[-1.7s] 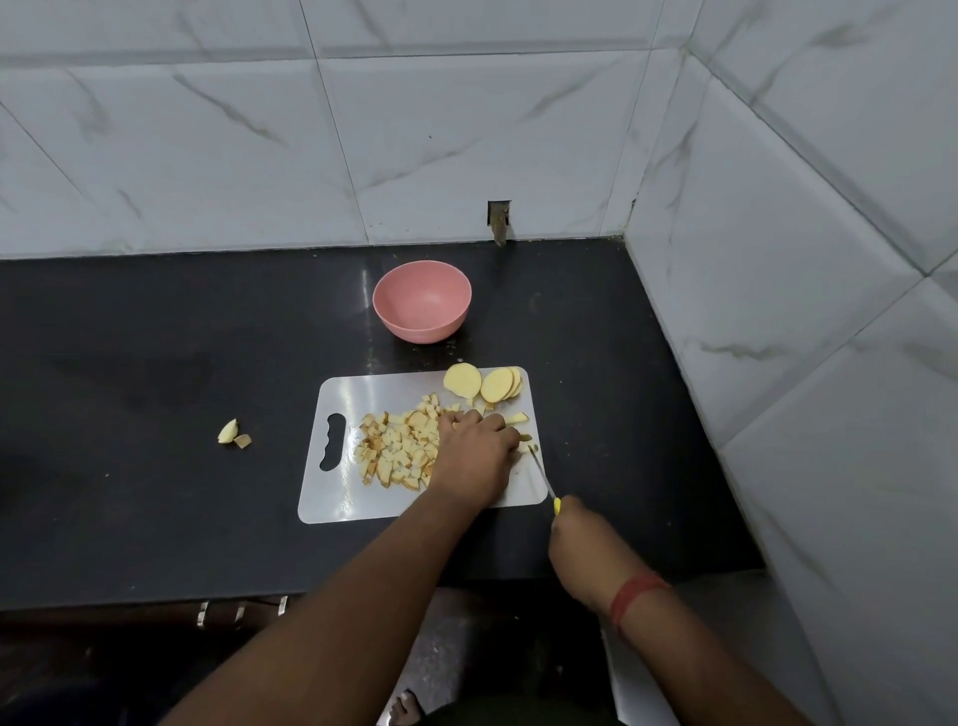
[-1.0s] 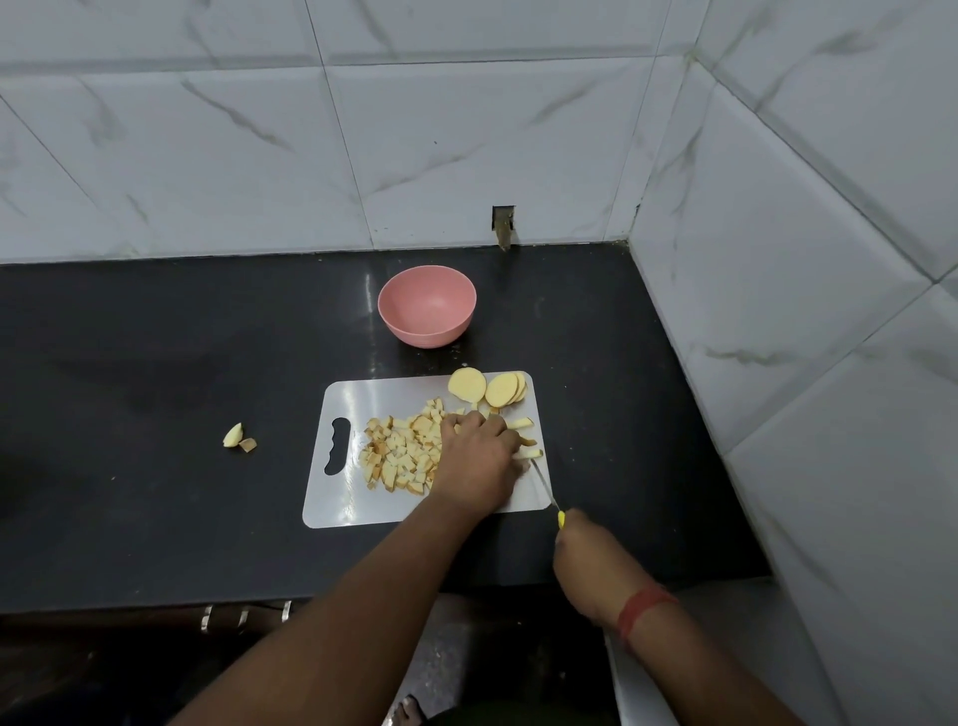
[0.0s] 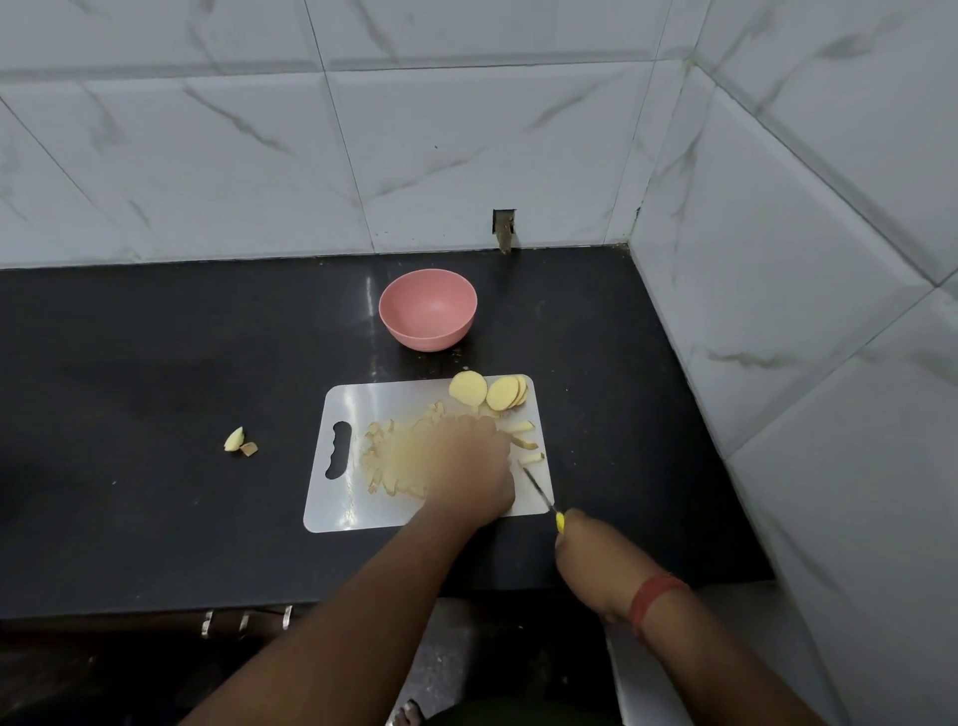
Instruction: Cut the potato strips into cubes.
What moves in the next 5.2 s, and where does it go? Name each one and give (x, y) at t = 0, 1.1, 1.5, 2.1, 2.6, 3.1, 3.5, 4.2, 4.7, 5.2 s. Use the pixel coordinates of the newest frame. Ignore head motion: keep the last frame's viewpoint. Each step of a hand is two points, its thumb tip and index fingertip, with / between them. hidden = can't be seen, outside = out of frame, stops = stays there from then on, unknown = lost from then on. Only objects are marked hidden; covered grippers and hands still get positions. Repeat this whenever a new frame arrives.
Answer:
yellow-handled knife: (549, 504) (566, 460) (555, 483) (557, 495) (541, 475) (544, 481) (537, 476) (576, 434) (570, 439) (554, 468)
left hand: (508, 457)/(503, 445) (521, 446)/(525, 437) (526, 440)/(518, 437) (519, 438)/(520, 436) (514, 438)/(516, 434) (511, 438)/(513, 434) (508, 439)/(512, 434) (525, 456)/(537, 435) (514, 426)/(517, 407) (518, 429)/(525, 422)
right hand: (564, 536)/(563, 542) (574, 490)/(576, 504) (567, 511)/(568, 515) (573, 535)/(569, 537) (559, 520)/(555, 510) (560, 519)/(556, 521) (557, 520)/(551, 515) (575, 465)/(575, 483) (572, 471)/(571, 486) (570, 502)/(570, 508)

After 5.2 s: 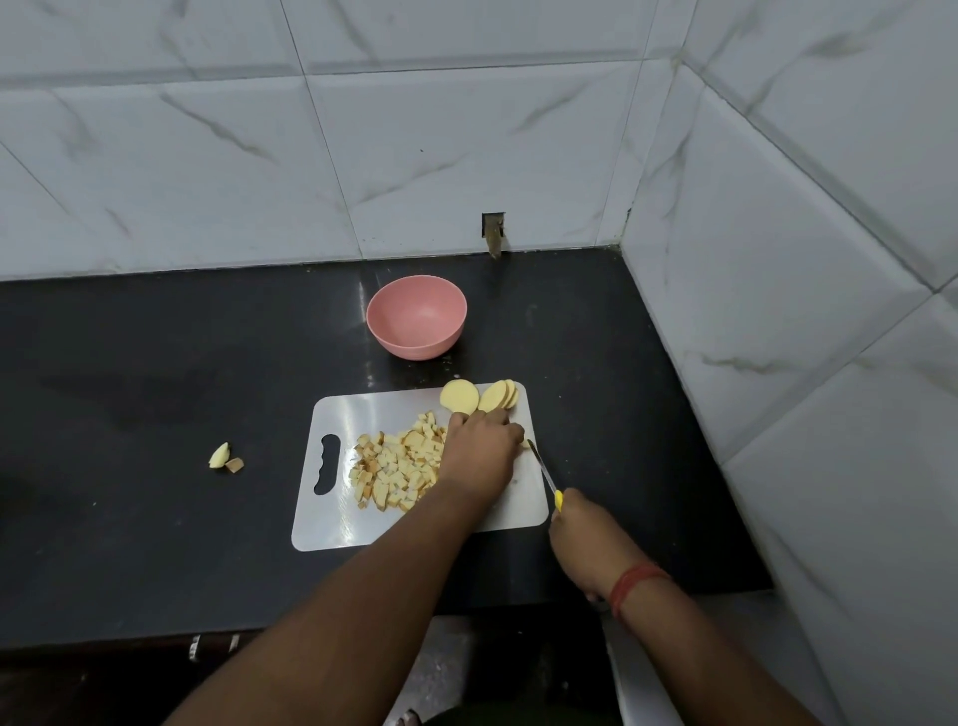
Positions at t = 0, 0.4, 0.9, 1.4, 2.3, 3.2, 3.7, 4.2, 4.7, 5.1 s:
yellow-handled knife: (548, 479) (538, 473) (542, 478) (529, 476) (524, 481) (550, 437) (560, 437) (556, 435) (564, 442) (558, 459)
stacked potato slices: (494, 397) (494, 397) (494, 397) (494, 397) (494, 397) (494, 397) (499, 398) (489, 399) (522, 432) (522, 458)
left hand: (511, 439)/(518, 431) (514, 446)/(519, 433) (507, 440)/(507, 431) (507, 438)/(507, 432) (500, 438)/(496, 433) (510, 447)/(507, 434) (498, 409)/(498, 367) (493, 408)/(486, 371) (540, 450)/(520, 411) (510, 472)/(520, 428)
right hand: (564, 514)/(565, 520) (558, 518)/(554, 511) (568, 525)/(559, 521) (541, 525)/(538, 516) (542, 532)/(535, 523) (554, 467)/(557, 476) (562, 469)/(563, 476) (560, 468)/(560, 474) (566, 475)/(567, 491) (560, 492)/(564, 512)

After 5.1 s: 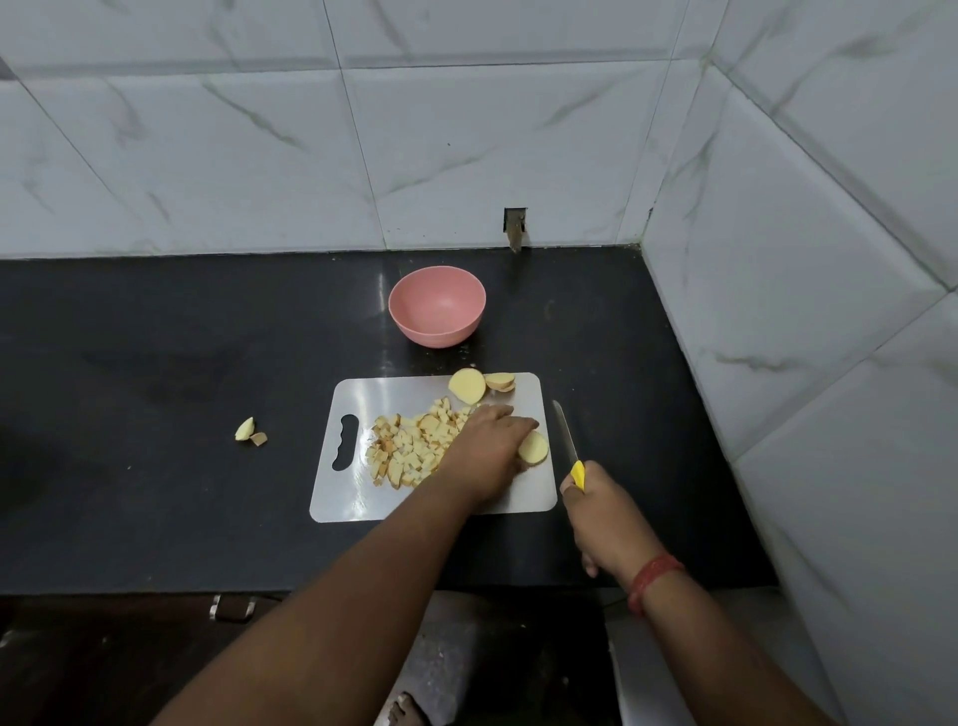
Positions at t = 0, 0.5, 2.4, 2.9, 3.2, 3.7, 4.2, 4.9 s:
yellow-handled knife: (569, 446) (561, 469) (548, 498) (532, 444) (528, 445) (550, 504) (528, 453) (542, 494)
left hand: (521, 459)/(533, 417) (534, 453)/(528, 417) (523, 453)/(518, 429) stops
right hand: (569, 478)/(572, 497) (563, 495)/(567, 502) (541, 601)/(572, 602) (519, 486)/(519, 499) (528, 483)/(528, 472) (565, 514)/(554, 569) (543, 531)/(542, 521) (553, 579)/(579, 588)

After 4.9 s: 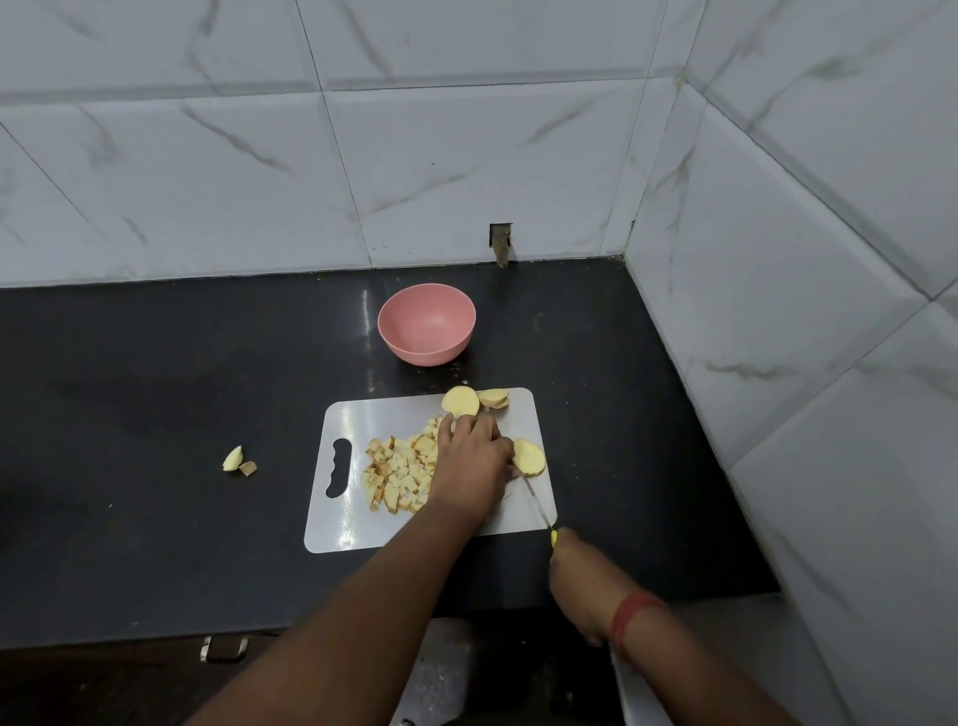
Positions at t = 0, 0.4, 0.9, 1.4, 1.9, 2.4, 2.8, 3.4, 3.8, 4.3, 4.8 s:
yellow-handled knife: (542, 512) (563, 449) (522, 428) (513, 397) (557, 411) (550, 455) (546, 479) (545, 494) (545, 488) (540, 492) (537, 488)
stacked potato slices: (527, 457) (532, 458) (520, 446) (515, 425) stops
right hand: (558, 599)/(585, 607) (565, 484)/(563, 492) (535, 466)/(531, 443) (533, 434)/(524, 417) (552, 444)/(546, 428) (549, 484)/(546, 471) (560, 520)/(559, 514) (568, 548)/(563, 523) (566, 541)/(563, 524) (557, 545)/(560, 519) (562, 542)/(560, 516)

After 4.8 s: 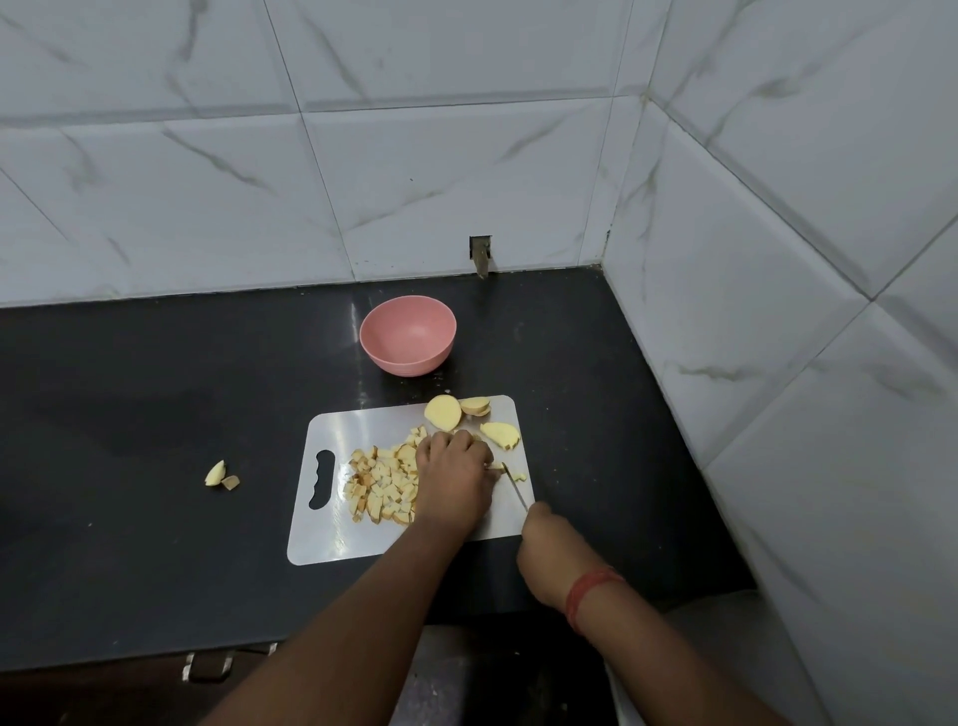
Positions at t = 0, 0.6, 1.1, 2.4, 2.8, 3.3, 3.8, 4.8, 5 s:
yellow-handled knife: (518, 493) (520, 504) (510, 487) (546, 444) (549, 445) (558, 458) (537, 470) (530, 457) (530, 457)
stacked potato slices: (500, 434) (500, 434) (500, 434) (500, 434) (511, 435) (520, 444) (516, 455) stops
left hand: (495, 462)/(490, 453) (493, 462)/(491, 456) (492, 461)/(487, 453) (511, 499)/(521, 487) (487, 441)/(510, 407) (502, 442)/(511, 426) (508, 453)/(509, 432) (512, 459)/(508, 436) (502, 458)/(503, 440)
right hand: (542, 545)/(541, 520) (541, 558)/(543, 534) (535, 541)/(532, 519) (549, 475)/(552, 485) (552, 475)/(557, 491) (562, 486)/(568, 497) (554, 510)/(554, 499) (549, 493)/(545, 486) (549, 494)/(543, 490)

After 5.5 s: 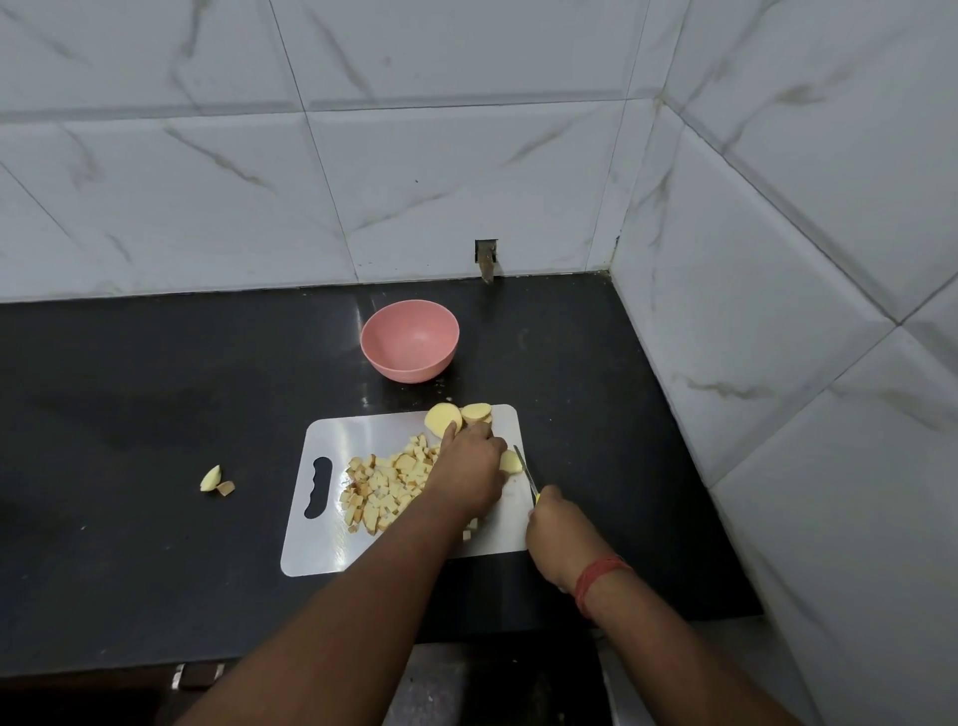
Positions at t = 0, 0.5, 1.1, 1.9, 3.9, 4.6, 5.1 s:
yellow-handled knife: (528, 477) (519, 472) (530, 511) (510, 470) (504, 475) (498, 477) (519, 512)
left hand: (504, 468)/(501, 445) (506, 464)/(502, 443) (508, 463)/(504, 439) (500, 461)/(494, 444) (483, 470)/(484, 465) stops
right hand: (546, 514)/(545, 507) (541, 521)/(541, 500) (550, 563)/(546, 549) (497, 518)/(510, 536) (517, 518)/(519, 508) (504, 524)/(507, 509) (540, 555)/(529, 551)

